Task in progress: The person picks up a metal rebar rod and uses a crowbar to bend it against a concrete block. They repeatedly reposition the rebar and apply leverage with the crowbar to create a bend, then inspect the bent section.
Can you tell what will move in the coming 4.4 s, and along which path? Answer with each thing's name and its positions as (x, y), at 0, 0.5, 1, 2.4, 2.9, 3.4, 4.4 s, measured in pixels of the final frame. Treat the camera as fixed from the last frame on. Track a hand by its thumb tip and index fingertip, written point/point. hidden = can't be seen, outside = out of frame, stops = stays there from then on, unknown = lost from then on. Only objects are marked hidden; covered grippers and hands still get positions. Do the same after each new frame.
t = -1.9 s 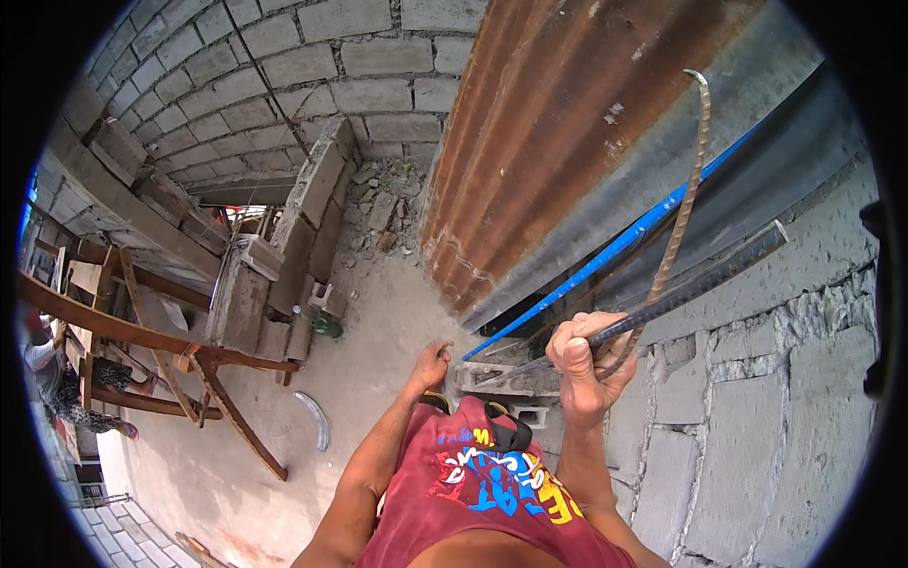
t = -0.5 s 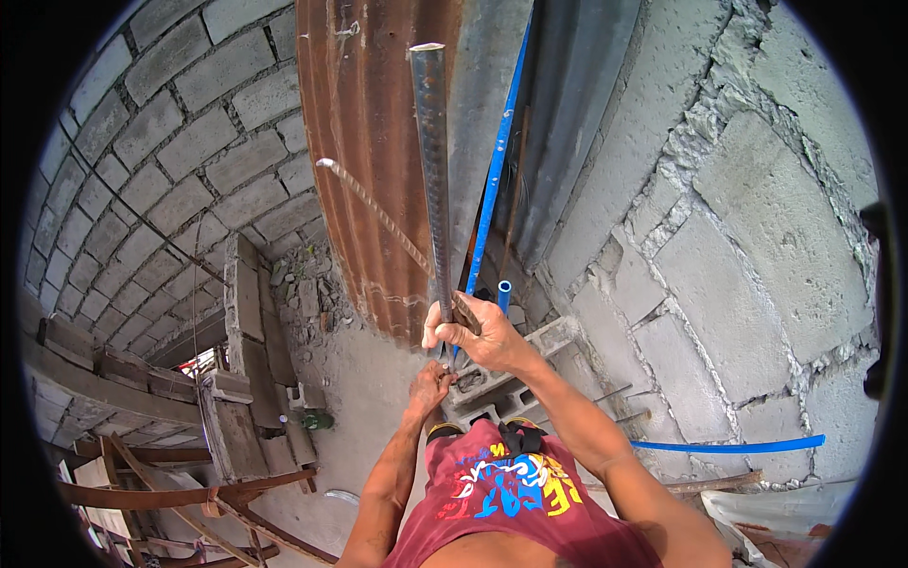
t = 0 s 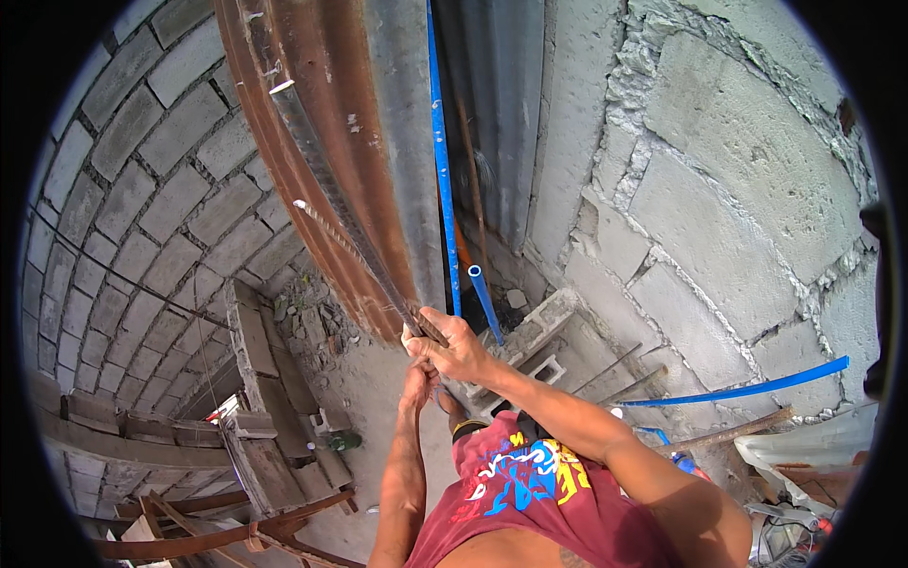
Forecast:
long dark rebar rod: (402, 310) (409, 304) (421, 296) (424, 295) (420, 292) (428, 293) (431, 284)
hooked rebar crowbar: (372, 270) (373, 265) (379, 252) (383, 252) (369, 248) (385, 244) (382, 252)
left hand: (430, 365)/(436, 356) (439, 364)/(448, 366) (441, 354)/(447, 352) (451, 381)/(447, 366) (454, 381)/(447, 372) (449, 381)/(446, 371) (433, 388)/(449, 367)
right hand: (407, 346)/(411, 341) (404, 332)/(409, 330) (409, 329)/(413, 326) (409, 325)/(413, 324) (391, 323)/(404, 326) (394, 319)/(407, 324) (377, 308)/(406, 317)

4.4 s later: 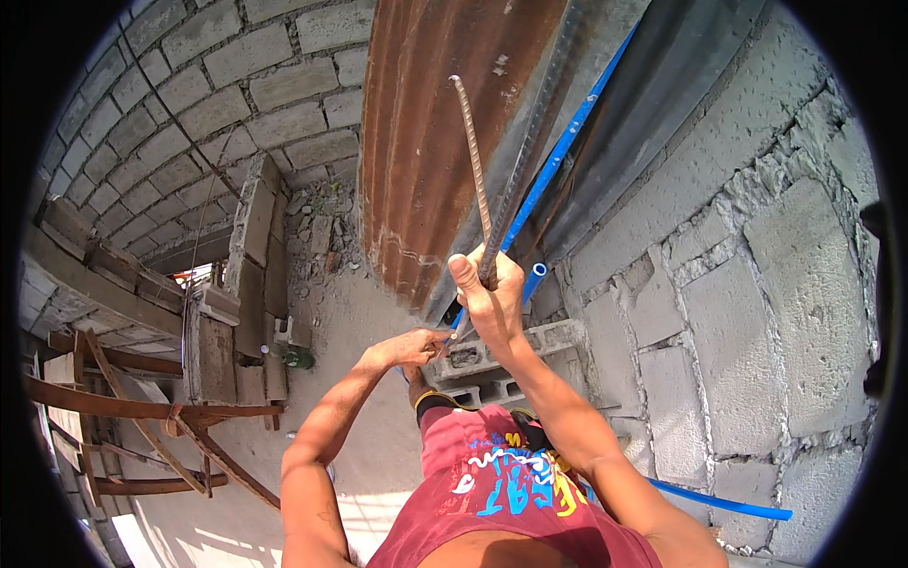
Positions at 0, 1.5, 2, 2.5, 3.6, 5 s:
long dark rebar rod: (490, 258) (524, 302) (519, 311) (532, 301) (515, 280) (441, 258)
hooked rebar crowbar: (482, 206) (508, 217) (519, 225) (523, 221) (518, 215) (419, 248)
left hand: (428, 356)/(452, 343) (447, 368)/(467, 348) (472, 356)/(466, 348) (430, 349)/(464, 342) (422, 353)/(452, 343) (466, 342)/(466, 344)
right hand: (450, 261)/(467, 283) (457, 262)/(476, 298) (463, 261)/(477, 298) (473, 263)/(485, 301) (462, 262)/(479, 304) (461, 320)/(469, 311)

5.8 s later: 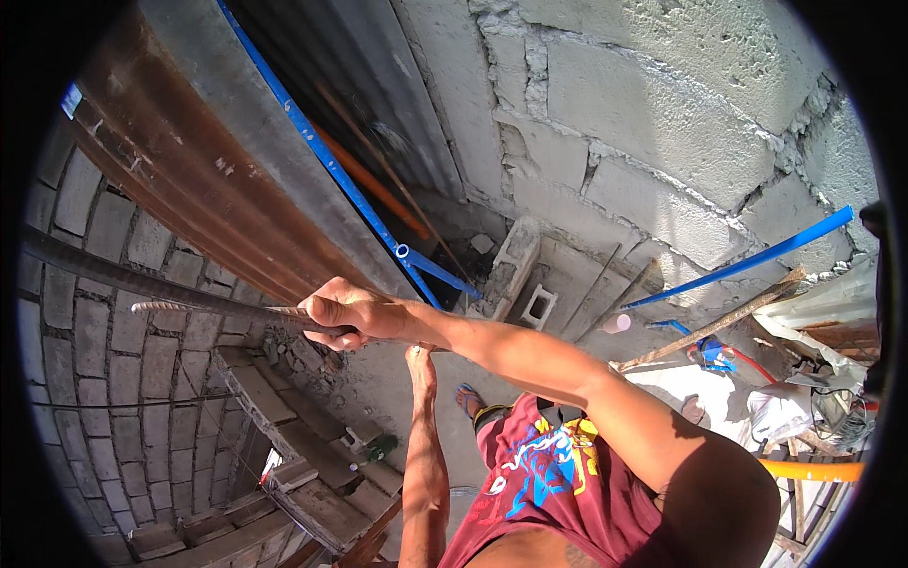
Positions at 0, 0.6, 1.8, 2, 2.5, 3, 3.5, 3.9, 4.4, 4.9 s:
long dark rebar rod: (301, 324) (282, 355) (369, 352) (372, 352) (372, 350) (375, 348) (374, 353) (377, 350) stops
hooked rebar crowbar: (255, 311) (260, 291) (505, 379) (502, 384) (494, 389) (495, 391) (492, 385) (496, 373) (491, 405) (474, 412)
left hand: (426, 338)/(433, 339) (419, 335)/(426, 328) (412, 334)/(414, 354) (414, 335)/(416, 352) (415, 338)/(418, 352) (416, 338)/(422, 348) (415, 337)/(424, 348) (417, 336)/(423, 350) (421, 339)/(423, 347) (418, 340)/(424, 342)
right hand: (319, 309)/(343, 339) (280, 320)/(315, 329) (523, 390)/(509, 378) (518, 398)/(506, 387) (510, 392)/(494, 392) (513, 411)/(498, 408) (520, 398)/(516, 391) (521, 382)/(526, 374) (506, 417)/(523, 416) (488, 423)/(505, 426)

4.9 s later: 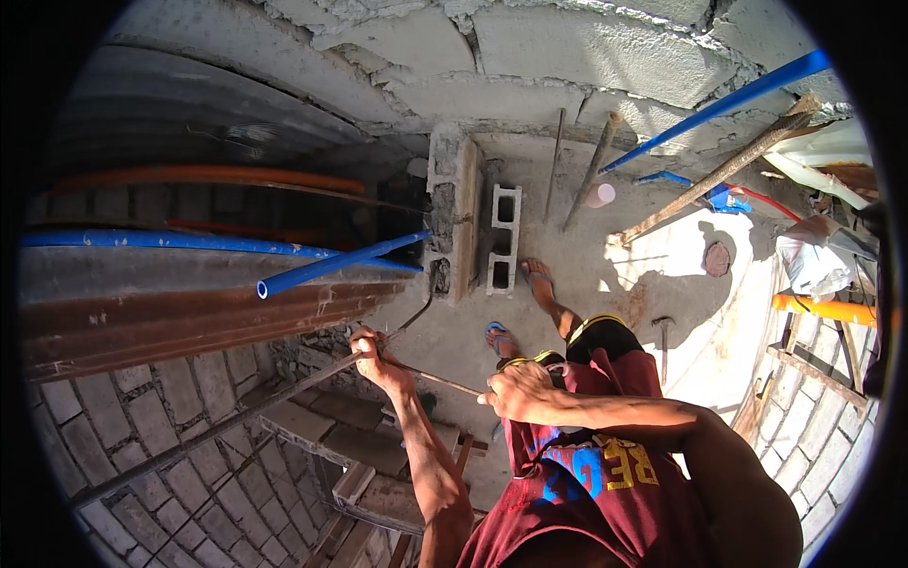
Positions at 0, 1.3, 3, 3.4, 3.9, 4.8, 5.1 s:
long dark rebar rod: (329, 371) (235, 437) (229, 440) (232, 432) (241, 448) (230, 429) (238, 453)
hooked rebar crowbar: (463, 388) (452, 391) (330, 312) (347, 302) (343, 299) (359, 297) (354, 330)
left hand: (362, 343)/(373, 338) (226, 464)/(265, 430) (238, 455)/(282, 428) (239, 444)/(281, 414) (243, 455)/(286, 426) (234, 439)/(272, 415) (238, 446)/(275, 431)
right hand: (481, 395)/(503, 388) (475, 412)/(502, 405) (353, 369)/(340, 332) (352, 328)/(354, 278) (352, 363)/(341, 320) (364, 309)/(369, 265) (368, 365)/(356, 326)

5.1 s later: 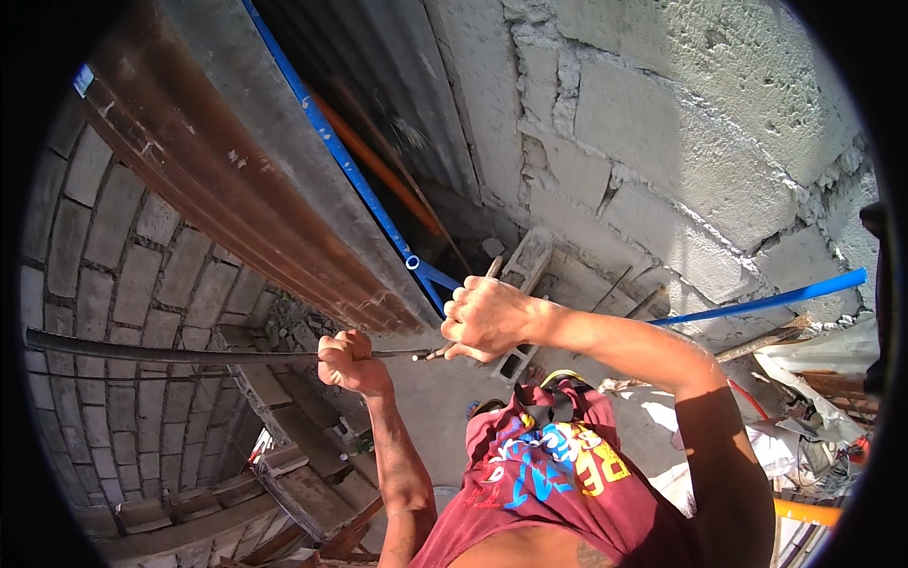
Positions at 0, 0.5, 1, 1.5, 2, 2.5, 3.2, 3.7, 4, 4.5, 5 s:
long dark rebar rod: (305, 358) (315, 331) (321, 331) (319, 339) (316, 345) (333, 327) (318, 323) (310, 311) (320, 352) (322, 364) (311, 329)
hooked rebar crowbar: (461, 329) (463, 311) (459, 317) (472, 307) (474, 325) (512, 353) (497, 341) (491, 350) (499, 345) (503, 339) (498, 346)
left hand: (320, 352)/(347, 362) (338, 332)/(357, 345) (349, 330)/(363, 344) (340, 332)/(360, 345) (339, 342)/(362, 351) (352, 326)/(375, 340) (344, 329)/(358, 342) (343, 309)/(350, 338) (360, 338)/(361, 359) (373, 342)/(366, 365) (346, 309)/(354, 342)
right hand: (455, 357)/(463, 328) (465, 327)/(485, 303) (460, 332)/(476, 305) (474, 317)/(501, 299) (472, 337)/(496, 319) (535, 359)/(546, 375) (527, 340)/(548, 345) (523, 356)/(543, 357) (523, 348)/(541, 352) (528, 338)/(539, 349) (524, 356)/(537, 344)

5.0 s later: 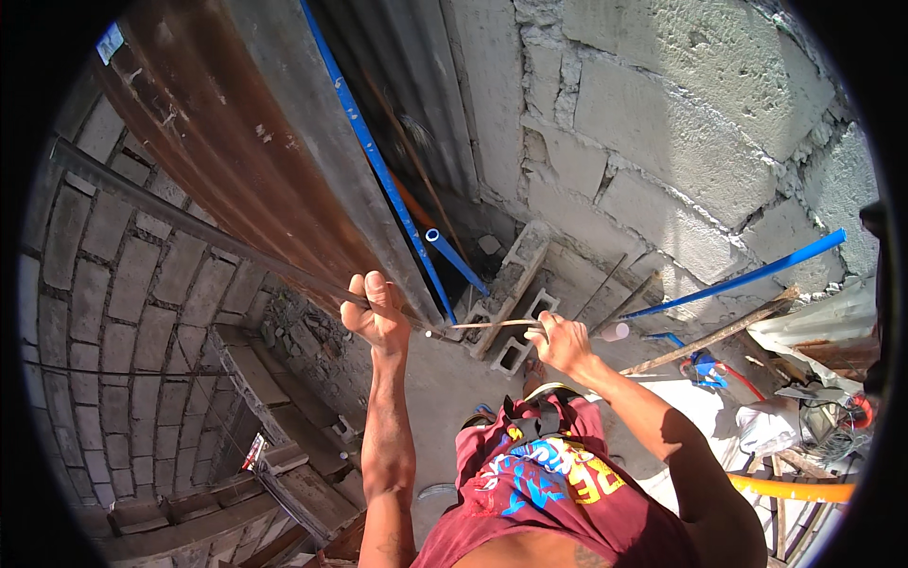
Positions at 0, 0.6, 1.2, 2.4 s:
hooked rebar crowbar: (508, 322) (501, 347) (472, 394) (489, 375)
left hand: (375, 270)/(380, 306) (391, 269)/(390, 310) (367, 262)/(372, 302) (366, 255)/(358, 293)
right hand: (533, 331)/(545, 319) (540, 368)/(541, 354) (502, 422)/(497, 411) (506, 399)/(503, 390)

